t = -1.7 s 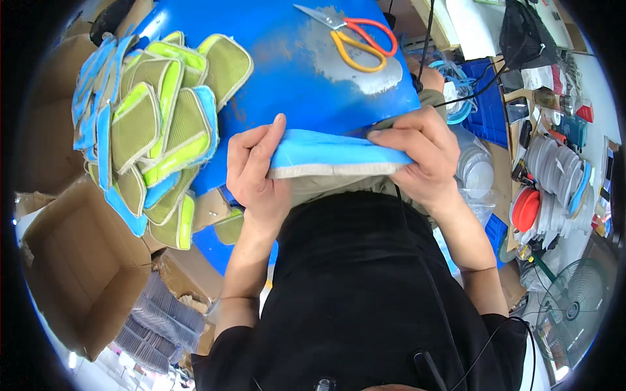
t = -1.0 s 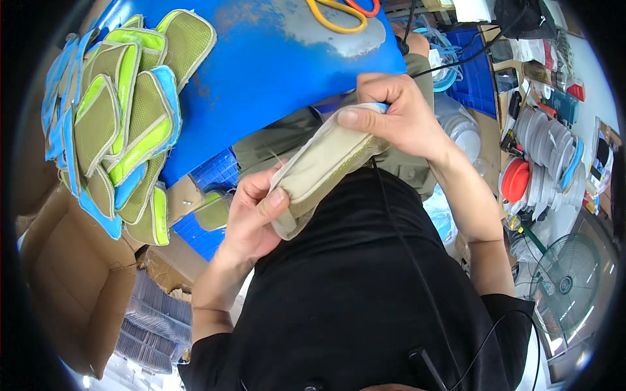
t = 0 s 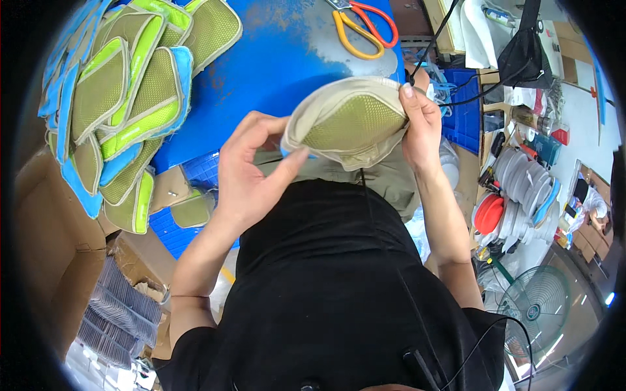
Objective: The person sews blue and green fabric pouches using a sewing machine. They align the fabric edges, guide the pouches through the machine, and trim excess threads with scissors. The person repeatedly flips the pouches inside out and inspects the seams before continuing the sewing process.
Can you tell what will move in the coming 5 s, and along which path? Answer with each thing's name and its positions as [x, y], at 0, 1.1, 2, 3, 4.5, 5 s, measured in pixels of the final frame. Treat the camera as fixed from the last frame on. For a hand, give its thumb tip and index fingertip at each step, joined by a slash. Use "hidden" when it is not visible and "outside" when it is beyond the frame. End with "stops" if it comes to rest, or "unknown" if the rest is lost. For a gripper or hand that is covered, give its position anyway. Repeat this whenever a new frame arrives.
blue and green sewn pouch: [347, 122] [358, 152] outside hidden hidden hidden
left hand: [303, 154]/[299, 130] [337, 151]/[349, 160] outside [107, 17]/[93, 16] unknown
right hand: [401, 88]/[390, 107] [377, 106]/[403, 128] [396, 69]/[406, 65] outside [317, 135]/[331, 133] [340, 114]/[351, 118]

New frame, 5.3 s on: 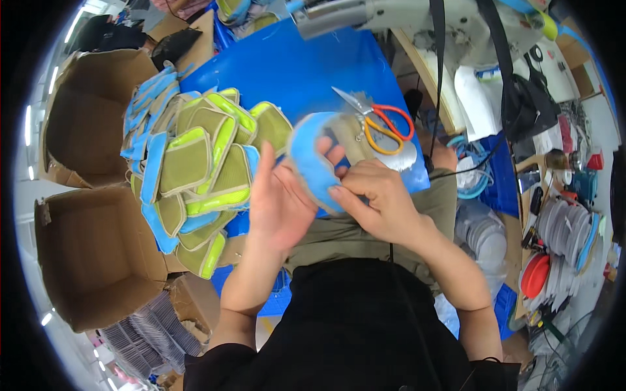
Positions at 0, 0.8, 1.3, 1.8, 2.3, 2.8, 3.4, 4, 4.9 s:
blue and beige zippered fabric loop: [323, 158] [305, 169] [305, 152] [309, 162] [298, 172] [315, 179] [307, 202] [277, 217] [343, 203]
green mesh panel with blue back: [154, 166] [154, 166] [154, 166] [154, 166] [154, 166] [154, 166] [156, 110] [265, 163] [305, 136]
left hand: [266, 142]/[310, 125] [254, 115]/[273, 102] [218, 92]/[242, 77] [309, 159]/[325, 145] [307, 155]/[306, 138] [183, 184]/[178, 173] [127, 161]/[128, 150] [206, 151]/[218, 150] [269, 111]/[275, 110]
right hand: [336, 195]/[345, 199] [339, 224]/[342, 215] [389, 223]/[389, 214] [337, 187]/[341, 182] [335, 181]/[339, 179] [350, 190]/[350, 185] [339, 234]/[324, 230] [312, 192]/[304, 180] [372, 180]/[371, 172]

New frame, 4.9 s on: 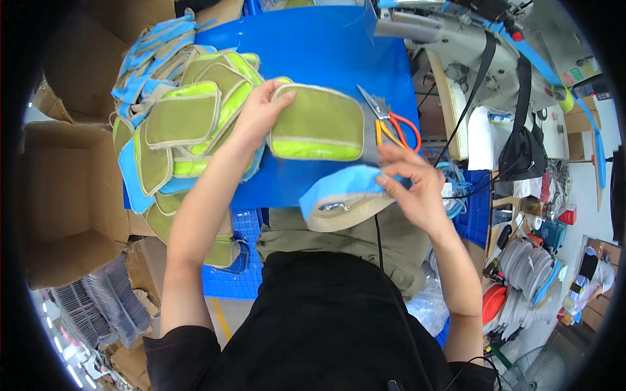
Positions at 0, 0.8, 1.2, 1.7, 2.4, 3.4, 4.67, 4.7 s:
blue and beige zippered fabric loop: [347, 197] [343, 182] [338, 189] [332, 187] [340, 195] [343, 200] [345, 122] [345, 115]
green mesh panel with blue back: [316, 123] [326, 129] [337, 130] [346, 155] [350, 166] [351, 160] [383, 108] [387, 102]
left hand: [293, 89]/[296, 89] [289, 116]/[293, 114] [334, 140]/[341, 151] [320, 160]/[317, 150] [321, 168]/[314, 165] [317, 175]/[311, 174] [335, 67]/[323, 49] [337, 61]/[326, 41]
right hand: [381, 182]/[381, 175] [357, 157]/[359, 150] [356, 171]/[361, 163] [360, 183]/[364, 176] [368, 187]/[376, 186] [372, 189]/[389, 193] [385, 121]/[366, 105] [383, 112]/[364, 98]

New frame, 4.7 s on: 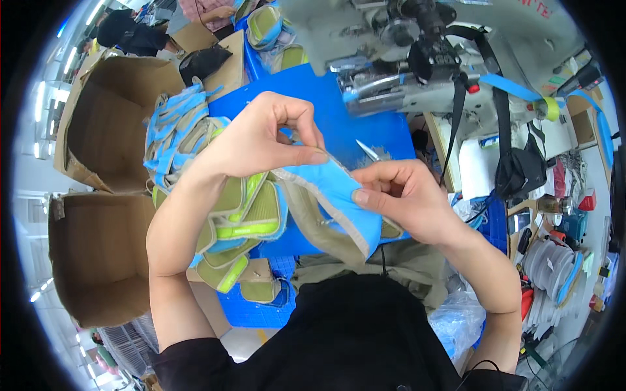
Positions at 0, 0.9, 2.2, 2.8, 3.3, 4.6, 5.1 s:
blue and beige zippered fabric loop: [331, 205] [328, 139] [339, 133] [340, 155] [338, 127] [336, 122] [345, 134]
green mesh panel with blue back: [360, 188] [370, 163] [360, 128] [365, 145] [360, 134] [356, 140] [372, 145]
left hand: [319, 162]/[307, 150] [329, 80]/[336, 65] [334, 131]/[334, 127] [341, 137]/[343, 120] [354, 157]/[359, 146] [340, 130]/[356, 120] [344, 133]/[361, 123]
right hand: [357, 197]/[345, 185] [357, 113]/[351, 109] [366, 153]/[366, 141] [349, 208]/[355, 216] [350, 149]/[357, 136] [346, 131]/[351, 114] [361, 132]/[357, 118]

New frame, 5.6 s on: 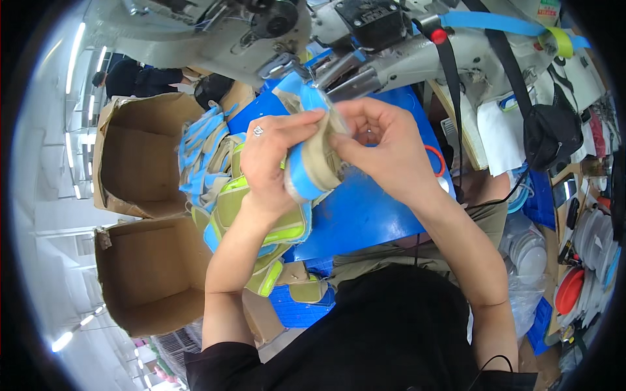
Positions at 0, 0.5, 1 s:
green mesh panel with blue back: [335, 132] [336, 135] [331, 113]
left hand: [330, 150]/[314, 130] [330, 152]/[317, 130] [319, 132]/[312, 109]
right hand: [334, 142]/[333, 117] [335, 142]/[332, 120] [327, 115]/[328, 103]

